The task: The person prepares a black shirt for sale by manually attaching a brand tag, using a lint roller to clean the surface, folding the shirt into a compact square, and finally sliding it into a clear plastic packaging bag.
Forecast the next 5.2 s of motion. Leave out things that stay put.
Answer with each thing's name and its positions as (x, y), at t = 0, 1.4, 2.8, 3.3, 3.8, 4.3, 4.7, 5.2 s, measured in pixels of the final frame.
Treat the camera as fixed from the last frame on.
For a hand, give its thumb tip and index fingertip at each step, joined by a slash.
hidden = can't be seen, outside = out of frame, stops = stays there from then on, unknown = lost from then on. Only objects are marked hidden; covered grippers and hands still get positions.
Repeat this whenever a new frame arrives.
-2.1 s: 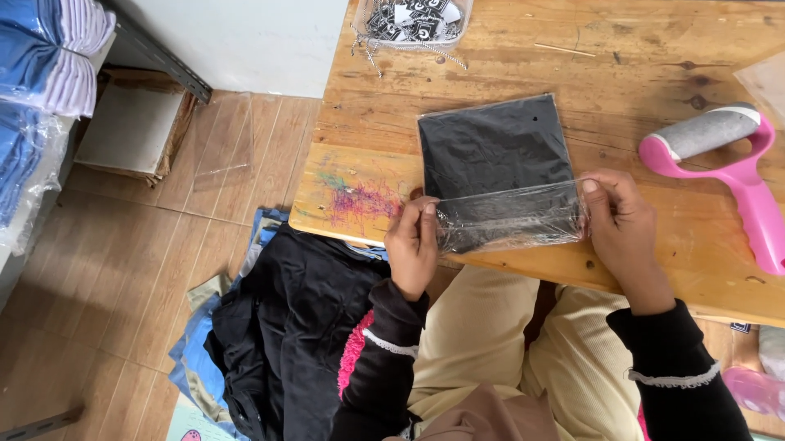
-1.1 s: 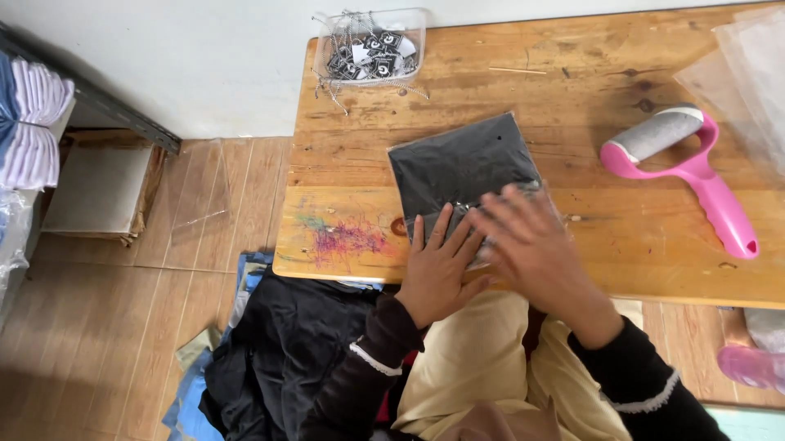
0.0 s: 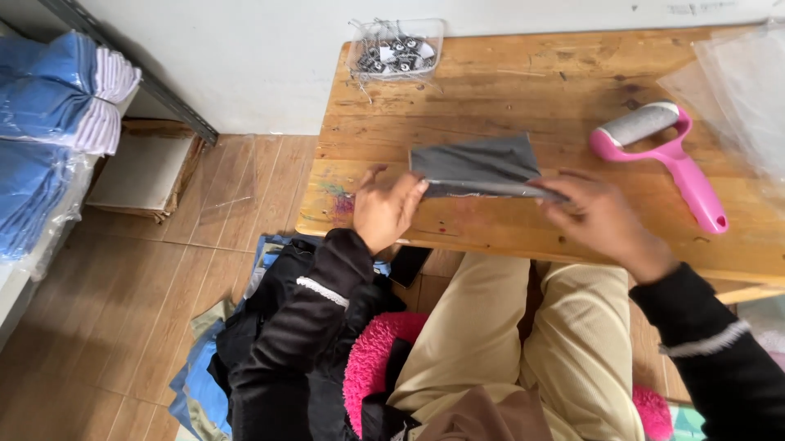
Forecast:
folded black shirt in clear plastic bag: (476, 169) (465, 187) outside hidden hidden hidden hidden hidden
black T-shirt: (264, 306) (264, 306) (264, 306) (264, 306) (264, 306) (267, 356) (277, 345) (278, 347)
left hand: (419, 185)/(419, 183) (422, 157)/(404, 145) (656, 338)/(659, 342) (613, 334)/(612, 333) (403, 339)/(403, 323) outside outside outside
right hand: (540, 205)/(532, 185) (458, 161)/(460, 128) outside (763, 362)/outside unknown

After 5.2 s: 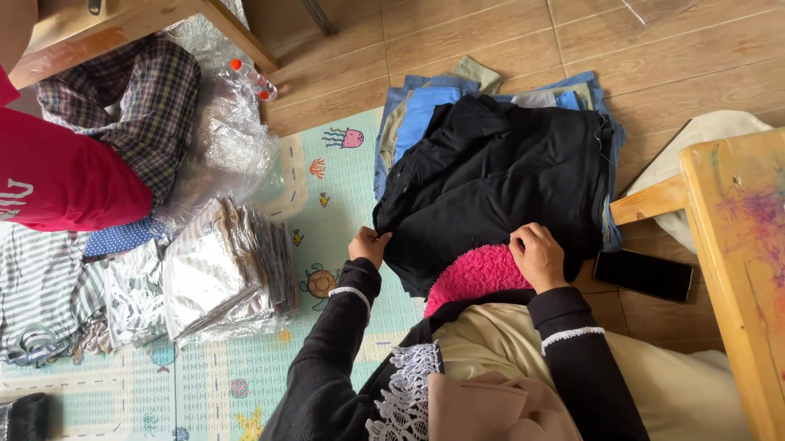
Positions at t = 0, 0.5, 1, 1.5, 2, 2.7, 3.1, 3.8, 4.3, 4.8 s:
black T-shirt: (497, 184) (497, 192) (692, 313) outside outside outside outside outside outside outside
left hand: (390, 235)/(376, 239) (372, 198)/(370, 207) (716, 402)/outside outside outside outside outside outside outside outside
right hand: (517, 238)/(516, 242) (543, 228)/(542, 227) (529, 274)/(607, 244) outside unknown

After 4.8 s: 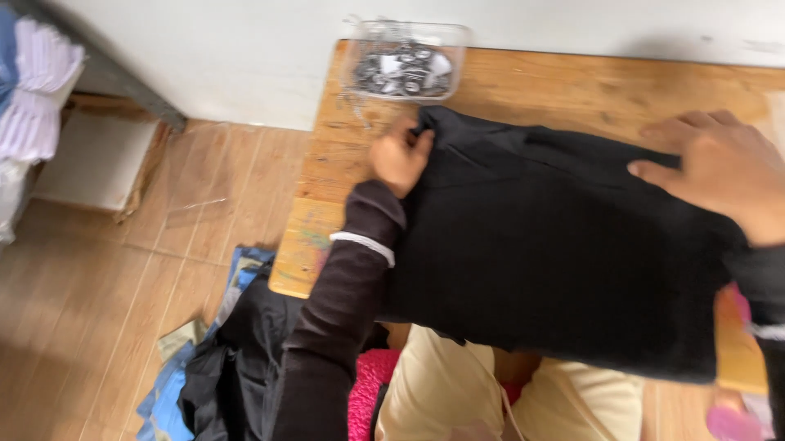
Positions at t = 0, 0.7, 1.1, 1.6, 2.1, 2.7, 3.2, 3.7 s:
black T-shirt: (558, 245) (562, 257) (558, 255) (576, 272) (550, 246) (553, 236) (573, 235) (573, 235)
pink lint roller: (740, 300) outside outside outside hidden hidden hidden hidden
clear plastic tub of brand tags: (405, 65) (405, 65) (405, 65) (405, 65) (405, 65) (408, 59) (365, 86) (363, 61)
left hand: (428, 133)/(416, 126) (423, 128)/(412, 132) (423, 129)/(409, 134) (423, 133)/(411, 140) (406, 110)/(396, 108) (355, 108)/(361, 77) (357, 125)/(352, 126) (391, 116)/(381, 87)
right hand: (630, 164)/(640, 132) outside outside (694, 178)/(689, 153) (681, 133)/(692, 133) (605, 223)/(609, 186) (613, 222)/(616, 188) (616, 224)/(618, 190)

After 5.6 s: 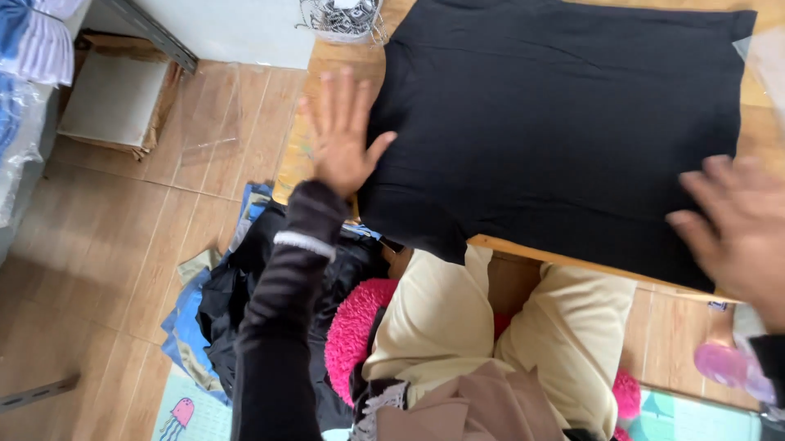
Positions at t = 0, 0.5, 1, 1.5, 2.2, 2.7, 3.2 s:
black T-shirt: (558, 129) (536, 136) (528, 132) (543, 139) stops
pink lint roller: hidden hidden (614, 197) (400, 137) (515, 58) (512, 56) hidden
left hand: (395, 131)/(367, 81) (393, 245)/(379, 232) (377, 241)/(376, 242) (372, 191)/(302, 143) (439, 186)/(417, 124) (444, 184)/(425, 130) (425, 174)/(411, 121)

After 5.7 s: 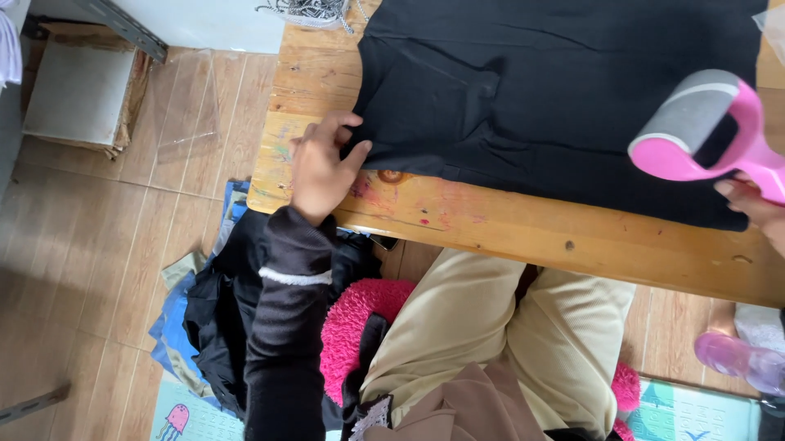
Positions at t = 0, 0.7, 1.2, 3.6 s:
black T-shirt: (558, 98) (557, 90) (537, 88) (537, 88)
pink lint roller: (726, 137) (702, 176) (623, 158) outside
left hand: (366, 146)/(358, 124) (351, 164)/(346, 144) (474, 253)/(451, 197) (445, 130)/(441, 84)
right hand: (720, 184)/(731, 180) (707, 209)/(716, 199) (652, 195)/(656, 173) outside

